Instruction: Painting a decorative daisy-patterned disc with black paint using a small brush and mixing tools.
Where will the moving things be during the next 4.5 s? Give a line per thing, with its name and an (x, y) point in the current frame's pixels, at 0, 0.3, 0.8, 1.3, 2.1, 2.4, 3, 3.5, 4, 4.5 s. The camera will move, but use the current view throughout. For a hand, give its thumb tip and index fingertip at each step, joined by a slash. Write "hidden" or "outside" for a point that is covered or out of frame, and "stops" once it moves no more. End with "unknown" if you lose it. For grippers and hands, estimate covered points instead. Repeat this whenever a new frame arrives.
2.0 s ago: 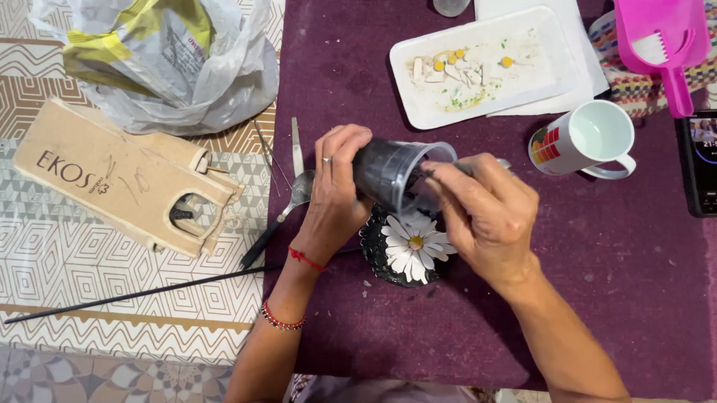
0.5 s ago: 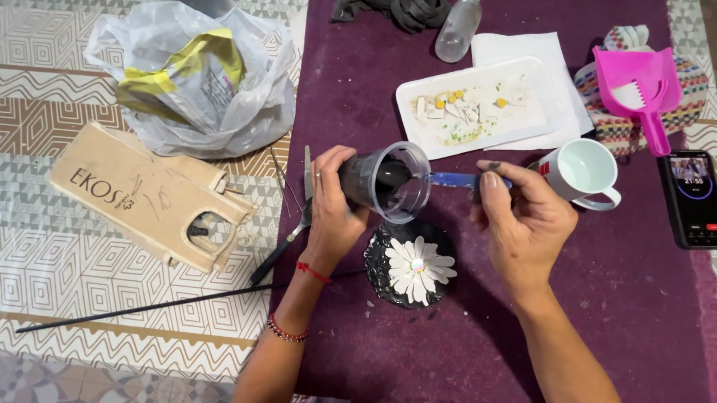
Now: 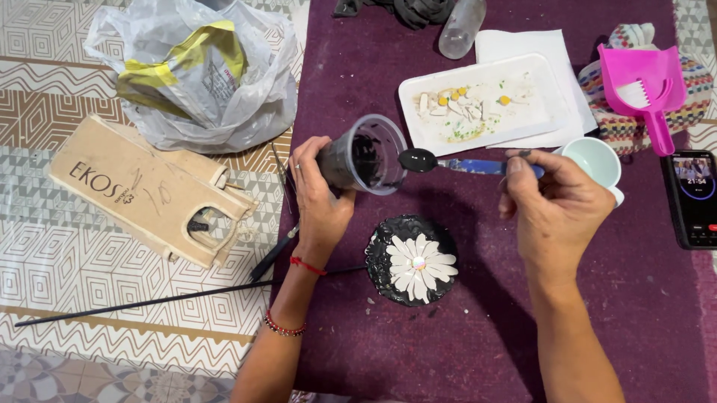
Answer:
clear plastic cup of black paint: (361, 158) (344, 149) (358, 155) (366, 153) stops
small blue-handled spoon: (468, 166) (477, 144) (476, 214) (461, 248) (452, 255) (451, 257) (449, 262) stops
left hand: (354, 176)/(326, 141) (361, 183)/(321, 146) (372, 200)/(326, 151) (382, 201)/(325, 146) stops
right hand: (515, 157)/(515, 156) (532, 145)/(524, 142) (521, 206)/(509, 203) (502, 238)/(489, 240) (489, 251)/(487, 248) (487, 257)/(485, 253) (481, 265)/(479, 259) stops

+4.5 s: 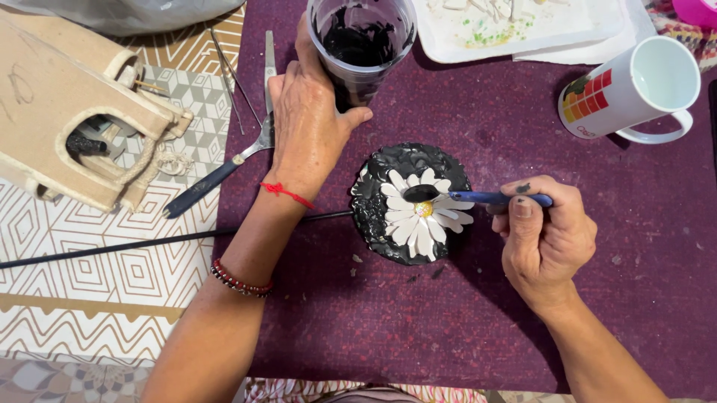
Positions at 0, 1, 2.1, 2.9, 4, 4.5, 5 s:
small blue-handled spoon: (476, 197) (472, 200) (480, 196) (475, 195) (470, 213) (469, 214) (463, 223)
right hand: (527, 197)/(516, 191) (519, 203)/(513, 197) (536, 197)/(523, 191) (525, 196)/(515, 190) (526, 223)/(514, 212) (515, 230)/(506, 218) (510, 245)/(502, 228)

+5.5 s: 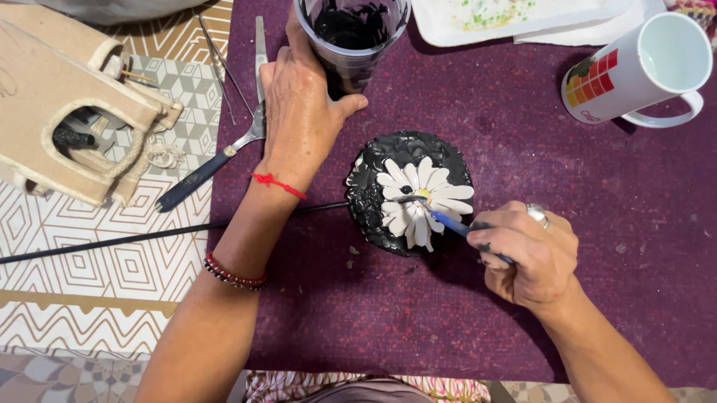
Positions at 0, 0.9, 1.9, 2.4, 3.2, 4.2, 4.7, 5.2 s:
small blue-handled spoon: (451, 223) (450, 224) (456, 224) (458, 226) (455, 225) (471, 227) (463, 232) (463, 233)
right hand: (488, 253)/(481, 237) (487, 255)/(475, 240) (500, 255)/(489, 240) (503, 255)/(493, 239) (497, 253)/(488, 237) (521, 251)/(507, 238) (508, 259)/(492, 244) (511, 267)/(490, 247)

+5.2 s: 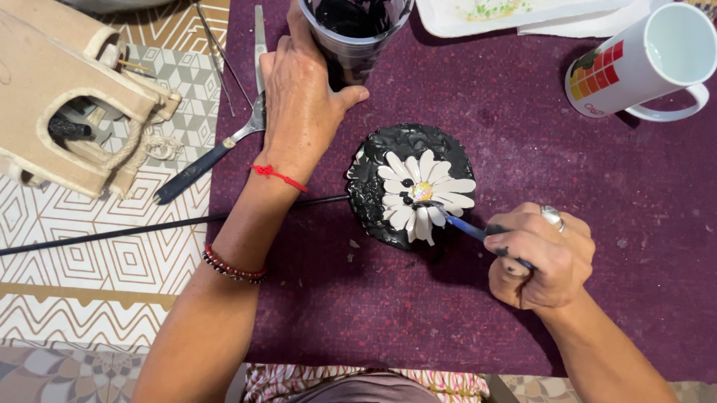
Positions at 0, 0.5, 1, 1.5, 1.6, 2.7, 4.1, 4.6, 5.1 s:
clear plastic cup of black paint: (354, 25) (353, 25) (354, 25) (354, 24) (354, 23) (354, 23) (489, 120) (496, 120) (464, 76)
small blue-handled spoon: (465, 226) (460, 228) (461, 228) (461, 230) (462, 231) (460, 229) (507, 181) (530, 158) (539, 120)
left hand: (371, 100)/outside (371, 101)/outside (372, 100)/(300, 0) (370, 101)/outside (371, 101)/outside (371, 100)/(299, 0) (425, 77)/(494, 54) (426, 76)/(490, 52) (370, 71)/(417, 8)
right hand: (514, 260)/(493, 240) (501, 261)/(487, 251) (502, 262)/(486, 251) (498, 265)/(488, 253) (498, 264)/(487, 253) (499, 261)/(485, 251) (517, 185)/(514, 174) (556, 166)/(541, 146) (622, 134)/(604, 124)

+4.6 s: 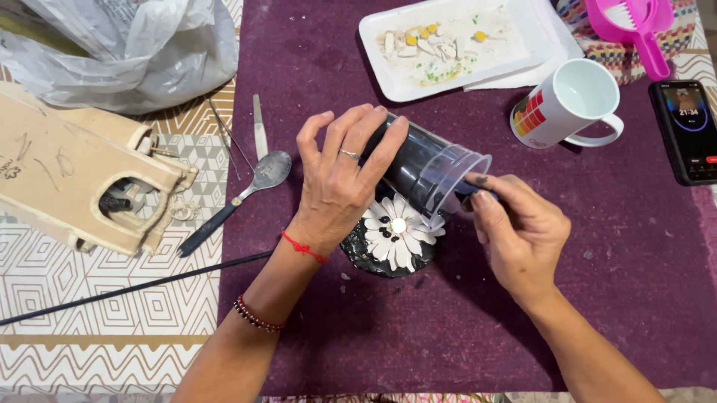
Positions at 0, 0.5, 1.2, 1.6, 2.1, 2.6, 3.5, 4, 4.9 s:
clear plastic cup of black paint: (426, 166) (403, 135) (354, 104) stops
small blue-handled spoon: (463, 190) (468, 160) (470, 206) (459, 231) (464, 234) (458, 250) (459, 251) (460, 250) (490, 247)
left hand: (371, 139)/(409, 120) (335, 138)/(357, 95) (360, 163)/(313, 96) (361, 160)/(309, 93) stops
right hand: (483, 194)/(470, 180) (528, 165)/(516, 159) (524, 185)/(506, 189) (504, 219)/(492, 223) (518, 233)/(506, 229) (513, 264)/(503, 257) (515, 269)/(506, 259) (516, 267)/(506, 258) (549, 264)/(544, 256)

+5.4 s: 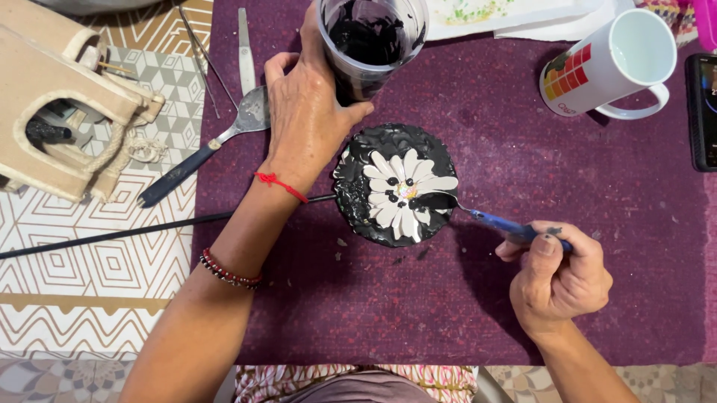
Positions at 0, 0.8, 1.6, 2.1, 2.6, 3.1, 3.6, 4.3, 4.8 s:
small blue-handled spoon: (493, 219) (494, 216) (478, 223) (479, 225) (490, 233) (484, 223) (483, 231) (483, 231) (475, 231)
right hand: (550, 237)/(542, 229) (549, 237)/(545, 227) (531, 260)/(525, 247) (533, 263)/(526, 249) (545, 269)/(537, 253) (539, 258)/(532, 245) (542, 262)/(533, 249) (541, 262)/(531, 251) (534, 260)/(526, 251)

